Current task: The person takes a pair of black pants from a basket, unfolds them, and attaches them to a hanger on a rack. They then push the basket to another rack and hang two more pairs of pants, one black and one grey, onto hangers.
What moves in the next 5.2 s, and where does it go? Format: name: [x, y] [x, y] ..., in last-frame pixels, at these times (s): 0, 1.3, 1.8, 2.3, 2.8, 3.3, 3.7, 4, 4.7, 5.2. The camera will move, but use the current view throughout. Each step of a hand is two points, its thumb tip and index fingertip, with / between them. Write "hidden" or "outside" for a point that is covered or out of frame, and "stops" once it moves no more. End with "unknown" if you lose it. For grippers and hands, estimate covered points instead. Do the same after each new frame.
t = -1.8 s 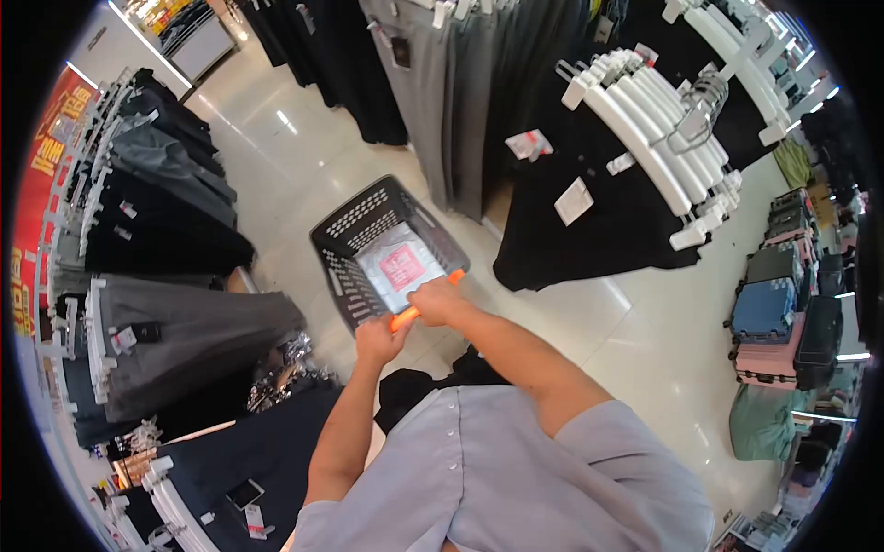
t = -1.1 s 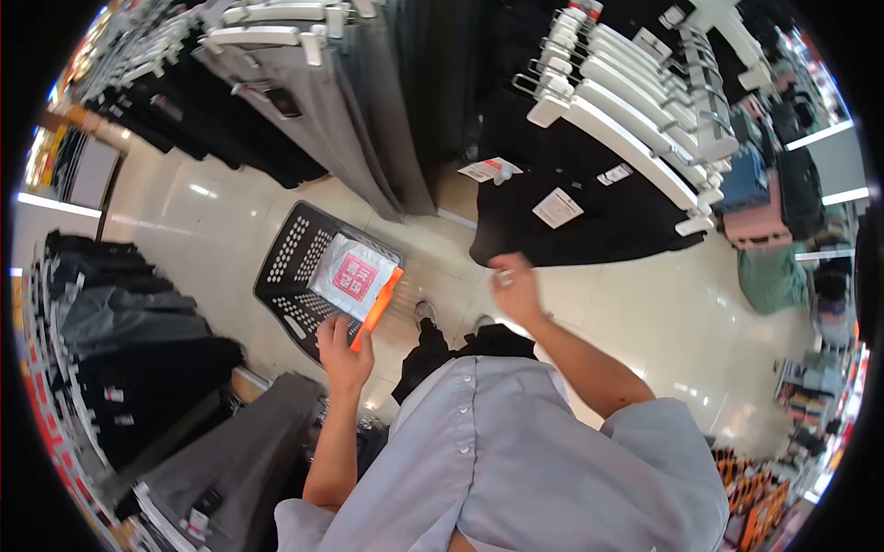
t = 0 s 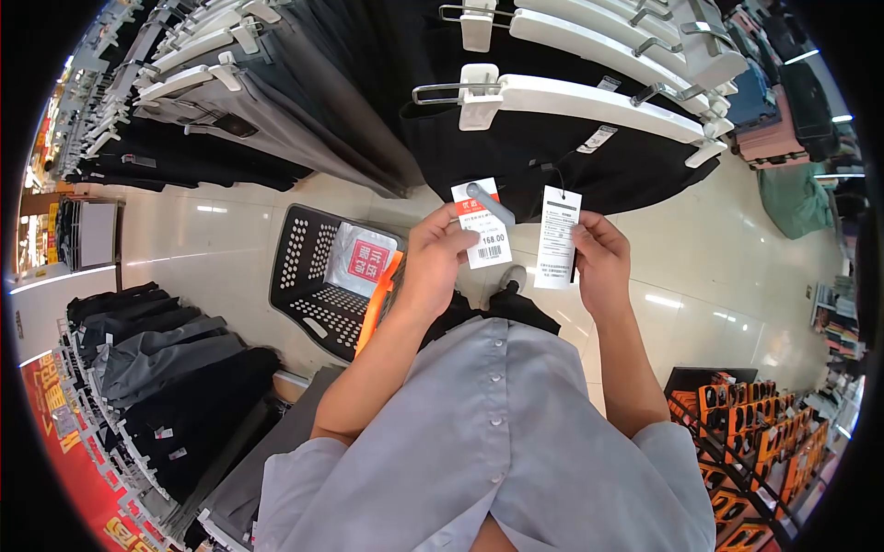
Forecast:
black pants with tags: [552, 166] [530, 176] [529, 185] [528, 194] [572, 197] [581, 206] [582, 222] [571, 236] [565, 232] [587, 218]
white clip hanger: [594, 105] [632, 101] [628, 107] [569, 77] [560, 73] [572, 86] [572, 78] [603, 90] stops
left hand: [473, 237]/[485, 208] [450, 104]/[456, 99] [451, 145]/[458, 137] [469, 154]/[474, 150] [597, 171]/[582, 118] [595, 174]/[594, 161] [579, 209]/[587, 195] [578, 247]/[591, 221] [582, 202]/[581, 169] [558, 198]/[525, 139]
right hand: [578, 227]/[565, 216] [480, 80]/[473, 34] [466, 79]/[457, 25] [683, 172]/[703, 150] [656, 175]/[655, 160] [676, 182]/[673, 172] [685, 176]/[680, 149] [644, 263]/[629, 192] [589, 279]/[594, 207] [631, 219]/[633, 190]

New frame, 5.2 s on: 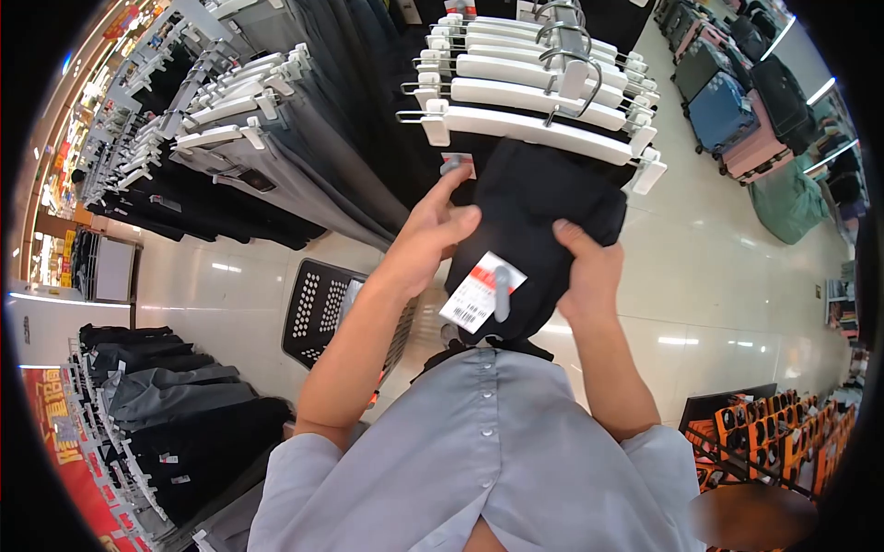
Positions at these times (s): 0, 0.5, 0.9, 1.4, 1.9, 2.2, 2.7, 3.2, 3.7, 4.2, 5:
black pants with tags: [532, 235] [522, 237] [514, 236] [517, 237] [501, 229] [520, 238] [530, 234] [530, 239] [528, 240] [529, 240] [572, 229]
left hand: [483, 210]/[471, 177] [471, 308]/[460, 248] [461, 312]/[469, 275] [444, 299]/[443, 271] [372, 264]/[371, 242] [394, 265]/[396, 246] [446, 280]/[431, 251] [451, 313]/[429, 260] [450, 323]/[427, 265] [445, 322]/[422, 266] [489, 285]/[474, 252]
right hand: [558, 223]/[563, 203] [548, 207]/[542, 199] [542, 208]/[535, 197] [556, 211]/[549, 196] [590, 207]/[573, 195] [592, 207]/[570, 184] [622, 195]/[599, 177] [639, 205]/[617, 186] stops

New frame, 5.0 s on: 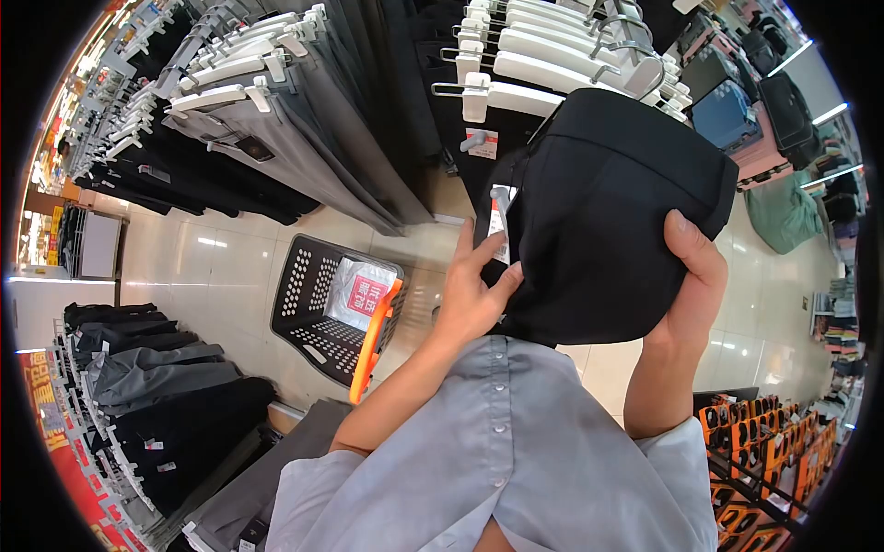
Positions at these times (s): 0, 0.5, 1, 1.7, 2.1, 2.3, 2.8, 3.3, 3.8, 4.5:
black pants with tags: [605, 221] [609, 237] [600, 232] [587, 227] [559, 228] [560, 234] [555, 234] [530, 252] [548, 259] [570, 245]
left hand: [518, 272]/[502, 236] [479, 279]/[476, 272] [434, 273]/[474, 289] [476, 317]/[506, 301] [499, 327]/[509, 312] [471, 313]/[485, 324] [430, 278]/[488, 289] [441, 266]/[490, 271] [463, 274]/[499, 277] [485, 317]/[507, 281]

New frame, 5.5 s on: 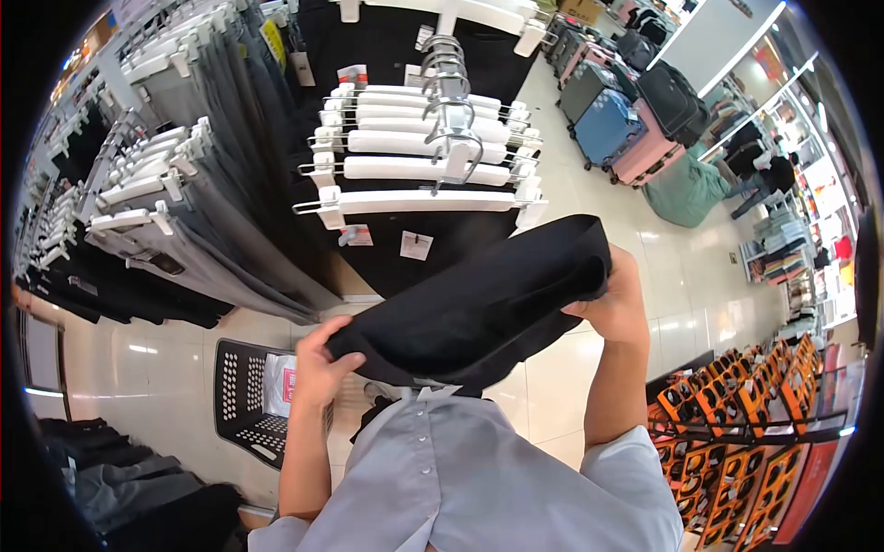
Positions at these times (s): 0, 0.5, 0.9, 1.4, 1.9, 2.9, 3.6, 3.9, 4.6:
black pants with tags: [472, 306] [436, 316] [417, 318] [462, 328] [514, 322] [490, 292] [467, 304] [472, 301] [465, 288]
white clip hanger: [428, 201] [428, 201] [428, 201] [428, 201] [428, 201] [433, 201] [418, 213] stops
left hand: [358, 360]/[345, 316] [273, 357]/[251, 358] [256, 350]/[243, 349] [375, 343]/[373, 271] [523, 323]/[519, 305] [507, 277]/[500, 256] [500, 273]/[495, 252] [507, 272]/[498, 246] [510, 262]/[496, 229]
right hand: [553, 302]/[561, 254] [539, 293]/[545, 274] [516, 309]/[535, 288] [505, 333]/[523, 319] [539, 302]/[536, 290] [542, 219]/[542, 190] [525, 237]/[526, 227] [523, 238]/[525, 228] [520, 248]/[519, 214]

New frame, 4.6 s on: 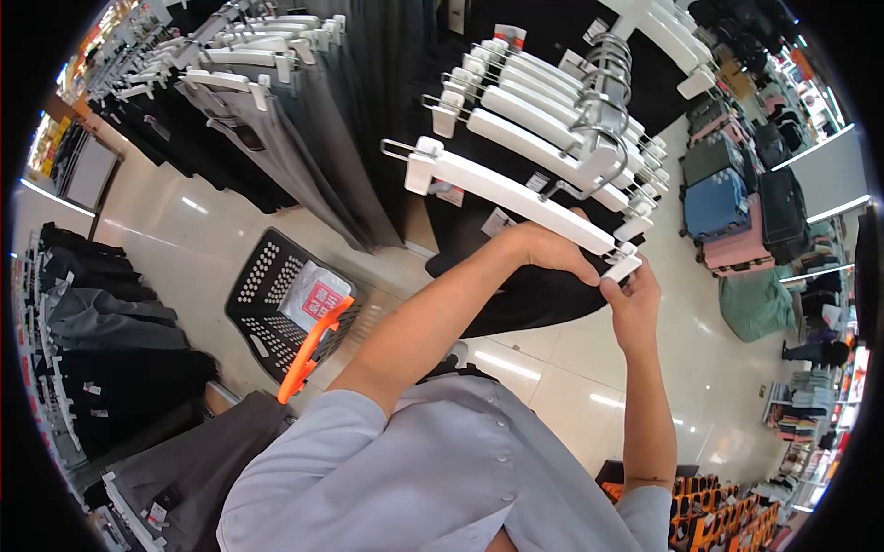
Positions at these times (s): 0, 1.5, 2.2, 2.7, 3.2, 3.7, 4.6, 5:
black shopping basket with orange handle: [290, 304] [290, 304] [290, 304] [290, 304] [290, 304] [290, 304] [270, 315] [223, 305]
black pants with tags: [532, 293] [508, 255] [491, 256] [482, 260] [482, 261] [477, 261] [475, 248] [475, 248]
white clip hanger: [522, 200] [537, 194] [510, 201] [516, 211] [509, 213] [508, 202] [536, 187] [536, 187]
left hand: [589, 291]/[589, 251] [393, 213]/[414, 178] [387, 216]/[404, 179] [383, 230]/[401, 199] [387, 223]/[384, 197] [392, 205]/[383, 156] [302, 383]/[296, 378] [255, 350]/[253, 345]
right hand: [602, 282]/[616, 248] [610, 268]/[616, 237] [560, 259]/[578, 234] [411, 198]/[412, 162] [418, 206]/[418, 178] [417, 202]/[410, 161] [319, 346]/[305, 331] [268, 309]/[263, 297]

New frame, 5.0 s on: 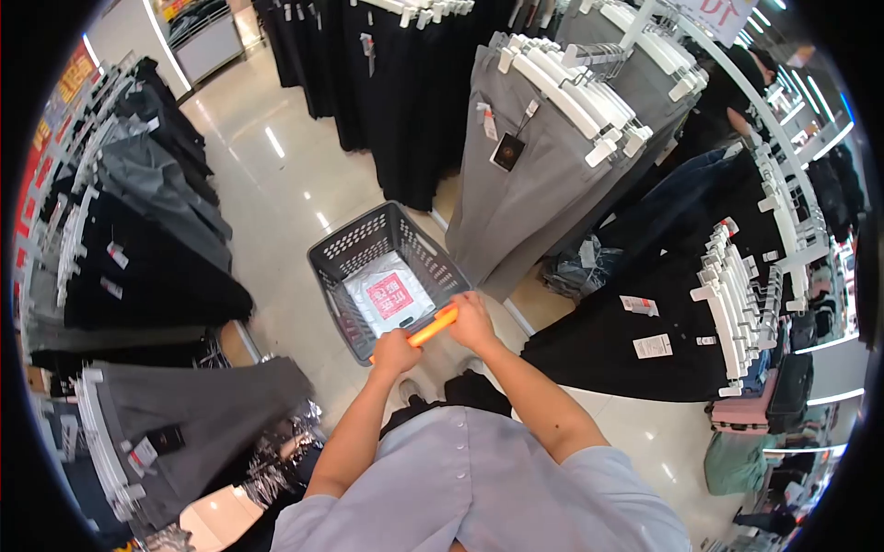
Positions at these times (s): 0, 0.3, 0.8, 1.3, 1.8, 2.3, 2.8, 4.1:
black shopping basket with orange handle: [387, 282] [367, 229] [349, 171] [339, 108] stops
grey pants with tags: [522, 179] [522, 179] [522, 153] [518, 148] [517, 134] [510, 142] [499, 129] [471, 84]
left hand: [419, 349]/[411, 341] [371, 291]/[366, 287] [320, 217]/[318, 214] [385, 151]/[386, 130] [478, 114]/[481, 109] [466, 124]/[474, 122] [456, 120]/[465, 118] [474, 76]/[477, 76]
right hand: [456, 317]/[455, 303] [497, 252]/[505, 238] [506, 159]/[520, 154] [490, 147]/[509, 153] [494, 145]/[500, 148] [503, 164]/[516, 166] [467, 143]/[473, 141] [494, 54]/[499, 37]

